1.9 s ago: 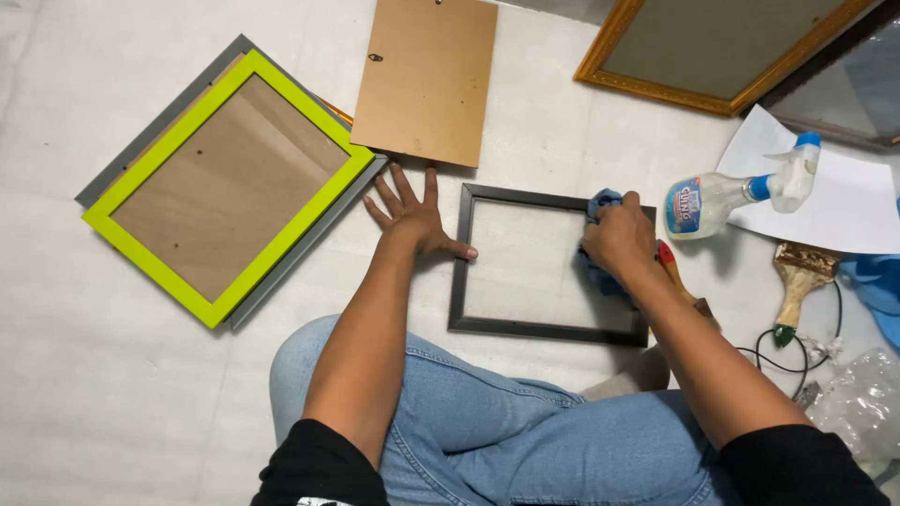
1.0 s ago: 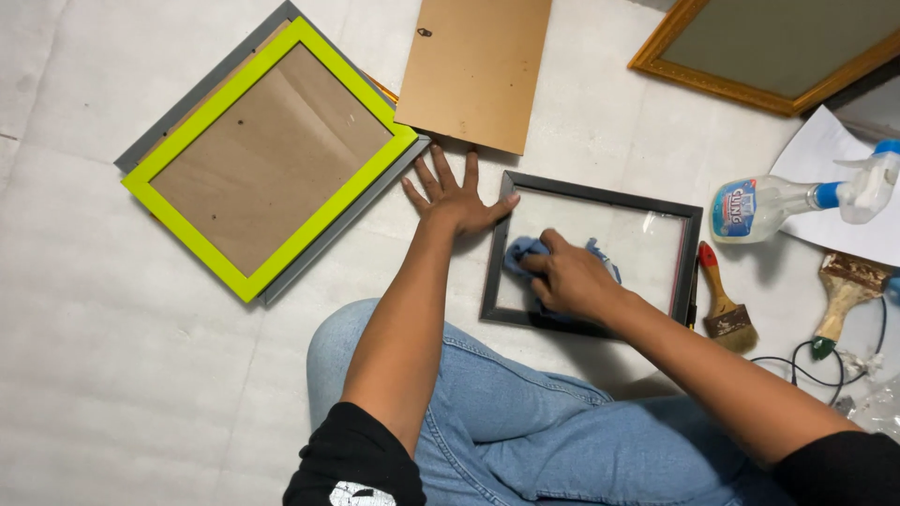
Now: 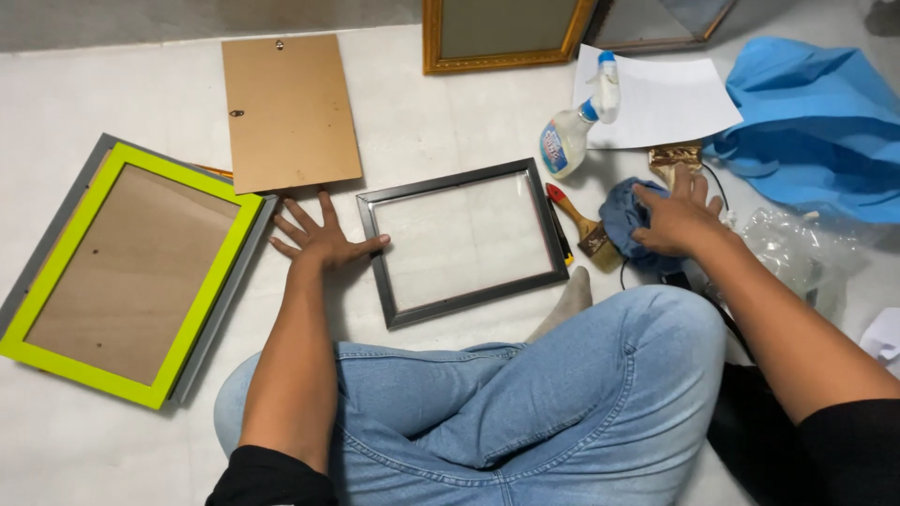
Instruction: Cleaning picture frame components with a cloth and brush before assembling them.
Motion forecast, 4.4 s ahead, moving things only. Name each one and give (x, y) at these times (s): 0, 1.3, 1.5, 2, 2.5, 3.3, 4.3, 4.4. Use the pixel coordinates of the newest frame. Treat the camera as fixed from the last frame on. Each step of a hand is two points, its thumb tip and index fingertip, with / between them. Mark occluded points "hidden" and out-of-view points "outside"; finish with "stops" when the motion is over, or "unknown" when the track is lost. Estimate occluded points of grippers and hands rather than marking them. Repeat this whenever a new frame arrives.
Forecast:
paintbrush with red-tipped handle: (584, 228) (580, 221) (581, 228) (509, 196) (410, 285) (427, 257) (525, 241) (514, 239)
left hand: (391, 236)/(325, 193) (388, 267)/(319, 207) (384, 268)/(316, 207) (374, 278)/(307, 215) (372, 285)/(305, 222) (373, 287)/(307, 223) (378, 284)/(311, 223) (380, 285)/(312, 223)
right hand: (634, 229)/(638, 189) (574, 245)/(594, 215) (579, 252)/(598, 224) (516, 227)/(502, 201) (416, 306)/(406, 300) (419, 275)/(416, 268) (533, 262)/(535, 248) (508, 261)/(511, 255)

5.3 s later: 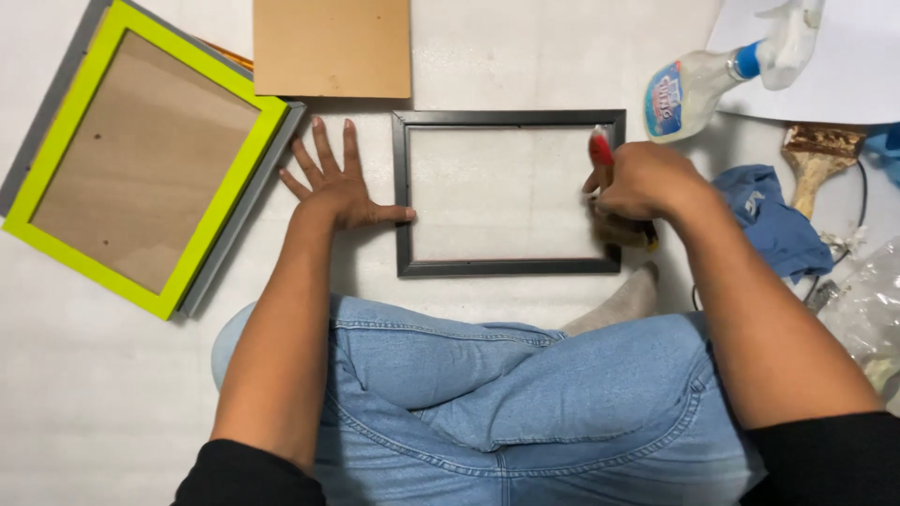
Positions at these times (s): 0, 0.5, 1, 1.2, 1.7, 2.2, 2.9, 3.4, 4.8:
blue cleaning cloth: (771, 219) (771, 219) (771, 219) (771, 219) (771, 219) (771, 219) (771, 219) (771, 219) (853, 223)
paintbrush with red-tipped handle: (609, 186) (444, 214) (449, 128) (447, 142) (478, 143) (585, 119) (638, 107) (614, 214) (713, 235)
left hand: (416, 213)/(348, 122) (402, 161)/(351, 128) (393, 151)/(355, 126) (397, 149)/(355, 120) (419, 198)/(353, 118) stops
right hand: (607, 211)/(615, 198) (427, 213)/(428, 208) (430, 121)/(436, 123) (431, 132)/(436, 140) (476, 153)/(464, 147) (589, 129)/(580, 121) (624, 109)/(624, 102) (596, 215)/(616, 217) outside

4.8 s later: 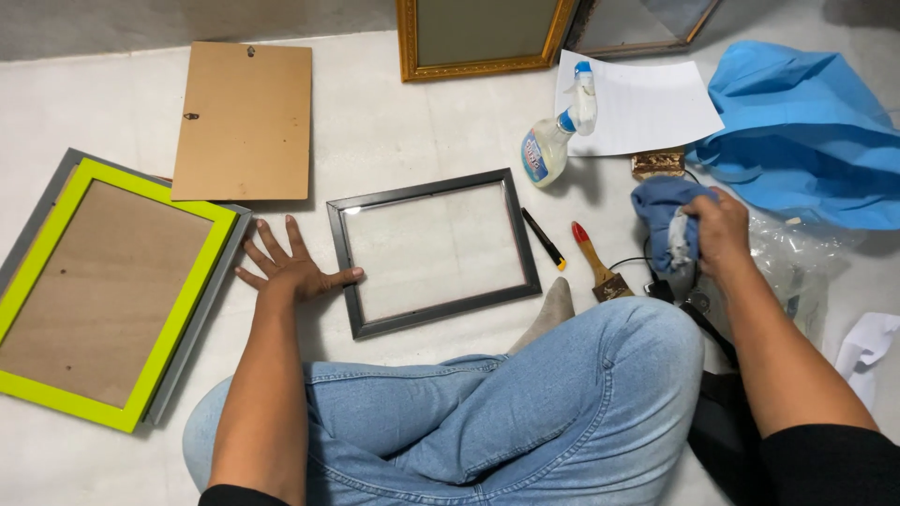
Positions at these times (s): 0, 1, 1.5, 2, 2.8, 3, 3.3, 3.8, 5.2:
blue cleaning cloth: (669, 222) (400, 205) (403, 206) (464, 200) (333, 207) (363, 250) (356, 222) (456, 238) (427, 219)
left hand: (359, 272)/(290, 221) (352, 161)/(372, 176) (410, 214)/(403, 215) (333, 220)/(311, 202) (333, 237)/(324, 200) (330, 235)/(322, 200) (331, 237)/(325, 201) (329, 240)/(322, 202) (323, 238)/(317, 202)
right hand: (693, 208)/(687, 197) (428, 168)/(405, 160) (421, 211)/(396, 192) (472, 230)/(477, 208) (365, 221)/(357, 209) (398, 277)/(387, 257) (392, 243)/(386, 228) (484, 261)/(480, 240) (451, 248)/(446, 224)

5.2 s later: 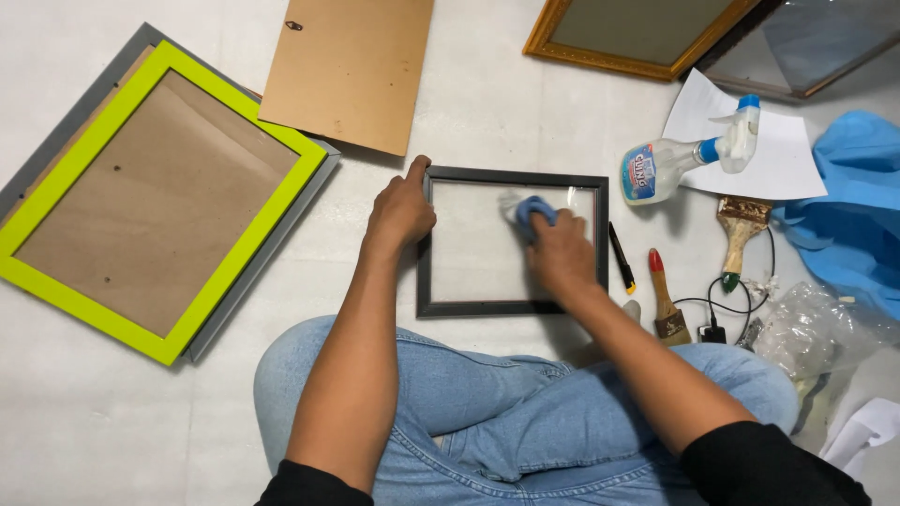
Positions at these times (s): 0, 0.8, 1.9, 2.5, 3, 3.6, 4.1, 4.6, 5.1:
blue cleaning cloth: (532, 215) (537, 190) (577, 196) (451, 200) (447, 189) (442, 265) (446, 295) (536, 277) (531, 291)
right hand: (534, 248)/(536, 221) (536, 216)/(537, 199) (564, 220)/(575, 203) (457, 228)/(450, 214) (452, 215)/(454, 208) (452, 293)/(450, 274) (456, 314)/(462, 288) (543, 300)/(552, 289) (529, 320)/(546, 304)

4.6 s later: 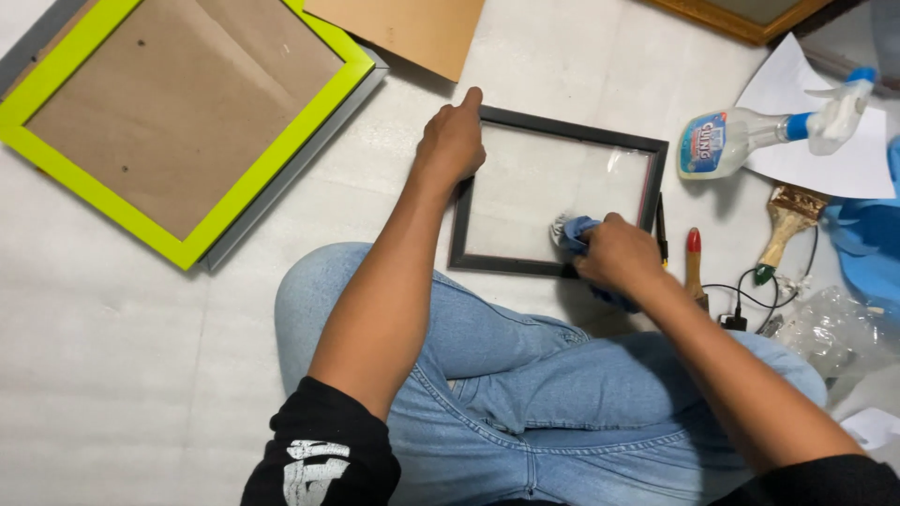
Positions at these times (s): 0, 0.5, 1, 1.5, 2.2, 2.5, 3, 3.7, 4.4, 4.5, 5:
blue cleaning cloth: (577, 236) (565, 250) (559, 257) (684, 235) (613, 265) (615, 258) (643, 174) (607, 219) (627, 144) (613, 148) (631, 152)
left hand: (459, 146)/(479, 109) (478, 145)/(476, 107) (478, 148)/(473, 106) (478, 150)/(473, 107) (482, 153)/(475, 109) (480, 149)/(475, 106) (479, 148)/(473, 107) (533, 120)/(508, 79) (545, 147)/(562, 117) (556, 119)/(565, 108) (546, 144)/(564, 127)
right hand: (581, 261)/(591, 250) (560, 279)/(578, 265) (560, 285)/(567, 274) (682, 246)/(681, 235) (615, 275)/(619, 271) (616, 276)/(626, 276) (643, 178)/(651, 174) (608, 229)/(601, 219) (738, 131)/(709, 130) (710, 146)/(658, 130) (742, 136)/(694, 112)

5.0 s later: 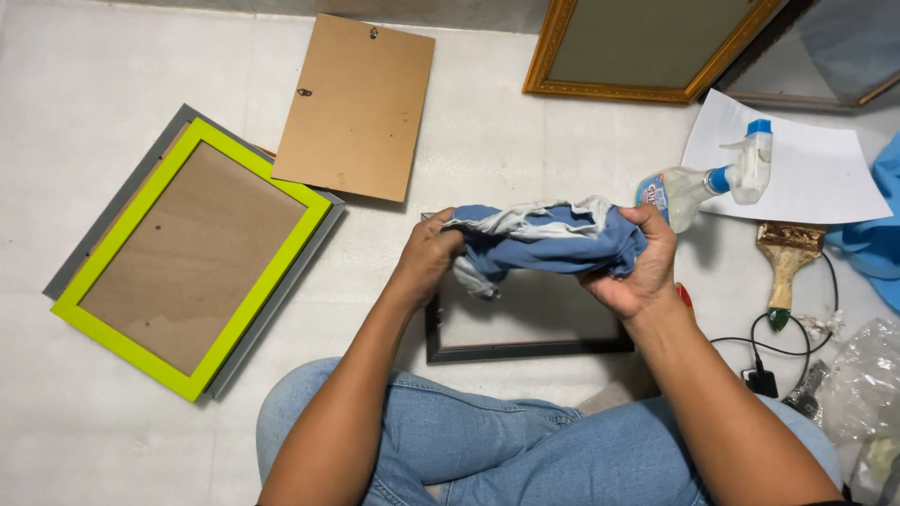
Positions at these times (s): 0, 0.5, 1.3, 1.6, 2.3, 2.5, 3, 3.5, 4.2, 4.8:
blue cleaning cloth: (541, 242) (490, 260) (524, 258) (527, 270) (524, 266) (511, 263) (505, 258) (501, 264) (604, 230) (605, 224)
left hand: (469, 247)/(484, 229) (434, 242)/(458, 228) (492, 234)/(492, 228) (471, 211)/(475, 199) (476, 229)/(493, 212) (500, 230)/(507, 232) (484, 214)/(490, 240) (502, 258)/(495, 250) (432, 237)/(402, 215) (428, 258)/(415, 226)
right hand: (628, 214)/(588, 198) (571, 220)/(590, 192) (573, 262)/(570, 249) (574, 268)/(560, 255) (557, 270)/(537, 235) (532, 263)/(518, 248) (517, 260)/(515, 234) (498, 295)/(509, 275) (597, 251)/(607, 232) (608, 244)/(609, 229)

